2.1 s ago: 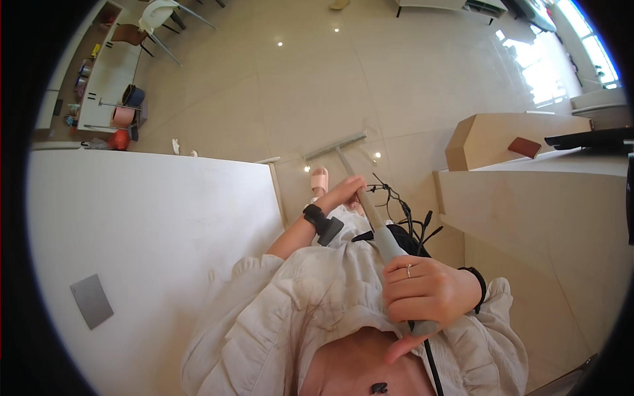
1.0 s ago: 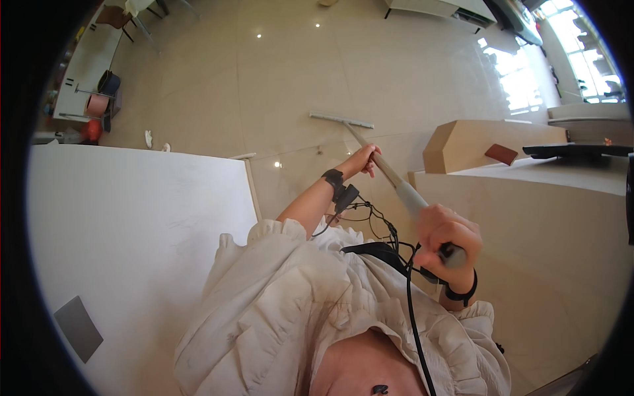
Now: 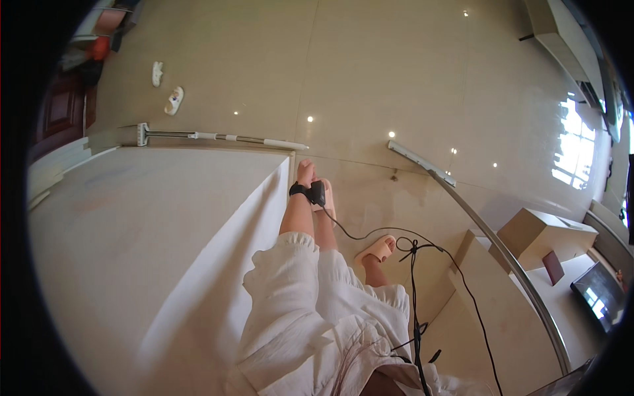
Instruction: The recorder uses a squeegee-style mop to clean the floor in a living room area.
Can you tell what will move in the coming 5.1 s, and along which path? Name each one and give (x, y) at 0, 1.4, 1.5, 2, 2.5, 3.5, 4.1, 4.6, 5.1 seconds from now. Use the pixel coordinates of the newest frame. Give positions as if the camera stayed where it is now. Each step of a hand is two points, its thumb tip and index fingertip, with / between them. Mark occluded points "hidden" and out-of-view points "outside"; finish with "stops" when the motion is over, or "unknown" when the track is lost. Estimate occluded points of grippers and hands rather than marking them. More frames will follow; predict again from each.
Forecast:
gray long-handled floor squeegee: (485, 228) (477, 217) (480, 218) (484, 220) (502, 240) (547, 348) (552, 358) (550, 371) (552, 382)
white flat mop with metal pole: (220, 137) (223, 132) (209, 134) (150, 140) (97, 139) hidden hidden hidden hidden
left hand: (311, 164)/(312, 162) (297, 139)/(289, 133) (288, 143)/(276, 136) (223, 132)/(228, 133) (141, 91)/(140, 103) unknown
right hand: (564, 376)/(552, 379) (482, 300)/(473, 304) (470, 290)/(462, 295) (347, 221)/(349, 225) (310, 195)/(314, 195) unknown

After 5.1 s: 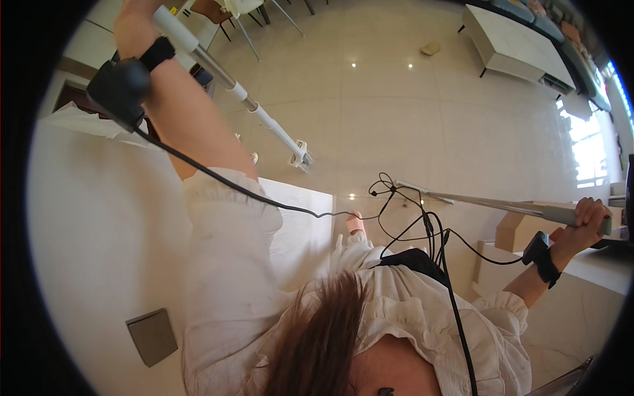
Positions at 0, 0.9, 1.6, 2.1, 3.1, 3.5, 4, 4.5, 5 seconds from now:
gray long-handled floor squeegee: (491, 203) (515, 218) (511, 242) (513, 237) (541, 330) (546, 330) (564, 308) (568, 298) (563, 299)
white flat mop with metal pole: (236, 89) (376, 160) (358, 195) (337, 156) (534, 163) (577, 202) (593, 223) (586, 235) (571, 238)
left hand: outside (339, 69)/(384, 85) (385, 269)/(390, 259) (347, 210)/(340, 187) (597, 126)/(590, 123) unknown
right hand: (602, 206)/(593, 218) (546, 190)/(551, 189) (536, 238)/(538, 238) (544, 242)/(540, 243) (558, 369)/(552, 366) (560, 361)/(554, 359) (573, 337)/(566, 338) (574, 320)/(566, 324) (566, 315)/(561, 320)

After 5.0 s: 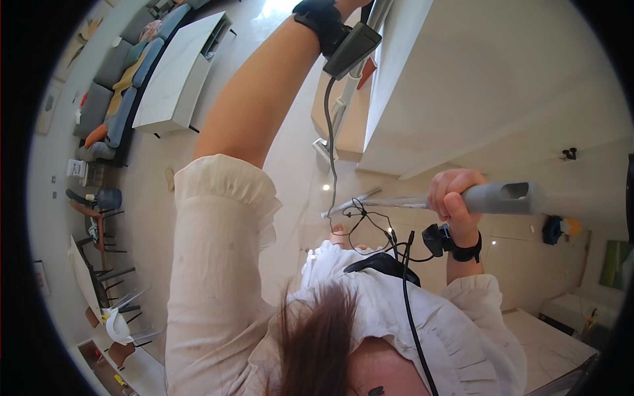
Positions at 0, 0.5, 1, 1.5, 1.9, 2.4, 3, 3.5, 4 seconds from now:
gray long-handled floor squeegee: (408, 202) (413, 203) (419, 202) (422, 196) (415, 192) (382, 216) (295, 297) (316, 274) (329, 285)
white flat mop with metal pole: (346, 94) (345, 94) (347, 90) (361, 57) (355, 71) (344, 83) stops
left hand: outside outside (394, 3)/outside (391, 27)/(381, 22) (375, 34)/(352, 8) (282, 194)/(273, 182) (305, 237)/(321, 232) (299, 246)/(308, 243) (314, 254)/(309, 246)
right hand: (444, 197)/(451, 202) (438, 202)/(446, 207) (442, 199)/(450, 205) (445, 192)/(451, 199) (450, 192)/(452, 202) (424, 207)/(431, 204) (326, 297)/(336, 281) (354, 330)/(351, 322) (366, 343)/(363, 333)

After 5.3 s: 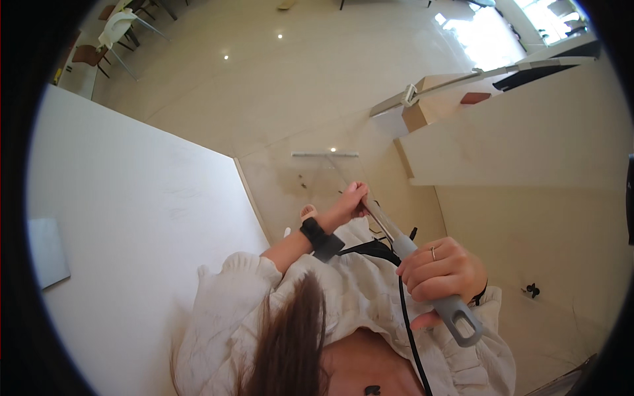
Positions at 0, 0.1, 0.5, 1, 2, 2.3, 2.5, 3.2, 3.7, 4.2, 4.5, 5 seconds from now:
gray long-handled floor squeegee: (375, 213) (379, 197) (381, 159) (390, 193) (295, 132) (279, 91) (266, 58) (219, 86) (212, 80) (222, 72) (234, 60) (265, 42)
left hand: (367, 188)/(367, 189) (370, 172)/(370, 173) (370, 138)/(370, 135) (373, 173)/(374, 172) (292, 125)/(286, 117) (278, 96)/(272, 95) (266, 77)/(259, 76) (217, 106)/(210, 109) (220, 98)/(214, 102) (234, 90)/(226, 94) (243, 80)/(236, 87) (273, 64)/(265, 72)
right hand: (409, 316)/(424, 294) (414, 310)/(425, 290) (415, 226)/(423, 225) (440, 267)/(457, 261) (384, 177)/(373, 169) (353, 85)/(342, 79) (318, 23)/(311, 17) (246, 51)/(241, 48) (228, 36)/(224, 35) (244, 23)/(242, 18) (257, 8)/(254, 2) outside

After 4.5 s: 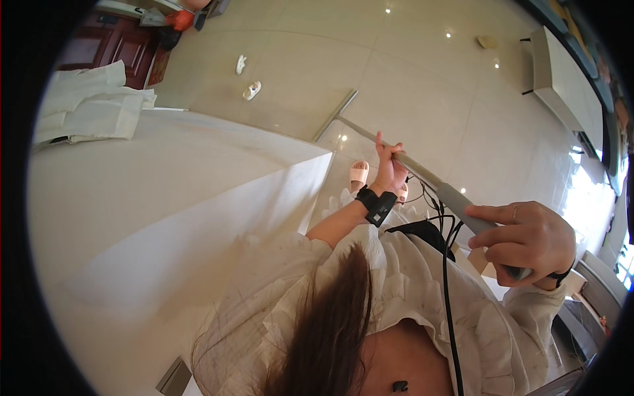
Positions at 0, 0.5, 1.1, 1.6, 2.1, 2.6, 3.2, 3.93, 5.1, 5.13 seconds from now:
gray long-handled floor squeegee: (410, 164) (458, 187) (460, 173) (388, 114) (386, 118) (479, 152) (380, 84) (342, 65) (493, 225) (494, 228)
left hand: (395, 147)/(381, 131) (438, 167)/(422, 148) (442, 151)/(427, 132) (369, 99)/(350, 93) (366, 105)/(351, 100) (458, 136)/(440, 130) (366, 68)/(352, 61) (332, 56)/(334, 52) (464, 211)/(468, 189) (465, 214)/(470, 192)
right hand: (495, 261)/(506, 255) (537, 291)/(551, 283) (547, 290)/(551, 279) (474, 156)/(474, 158) (470, 154)/(469, 153) (584, 218)/(582, 217) (435, 140)/(436, 125) (370, 93)/(365, 79) (553, 295)/(550, 276) (552, 298)/(549, 279)

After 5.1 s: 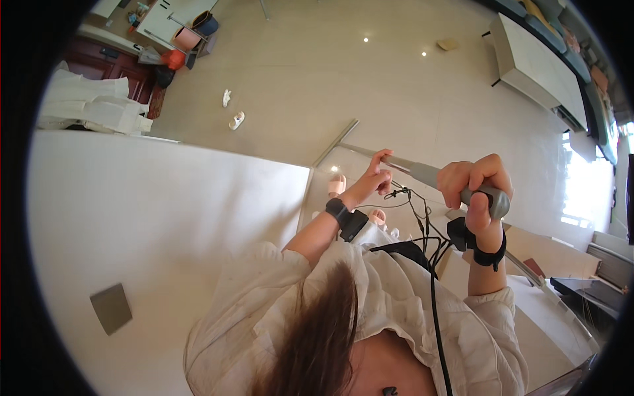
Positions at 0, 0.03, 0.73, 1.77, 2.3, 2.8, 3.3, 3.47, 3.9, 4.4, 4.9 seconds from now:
gray long-handled floor squeegee: (394, 162) (397, 167) (395, 237) (350, 344) (366, 370) (372, 379) (372, 365) (379, 351) (377, 344) (366, 376) (353, 392)
left hand: (389, 177)/(391, 154) (392, 180)/(394, 157) (383, 219)/(386, 206) (363, 300)/(364, 296) (369, 325)/(370, 321) (371, 338)/(372, 336) (378, 320)/(379, 319) (385, 303)/(387, 304) (385, 301)/(387, 301) (373, 339)/(375, 338) (359, 357)/(362, 356)
right hand: (480, 199)/(474, 184) (484, 208)/(478, 191) (431, 331)/(441, 323) outside outside outside outside outside outside outside outside

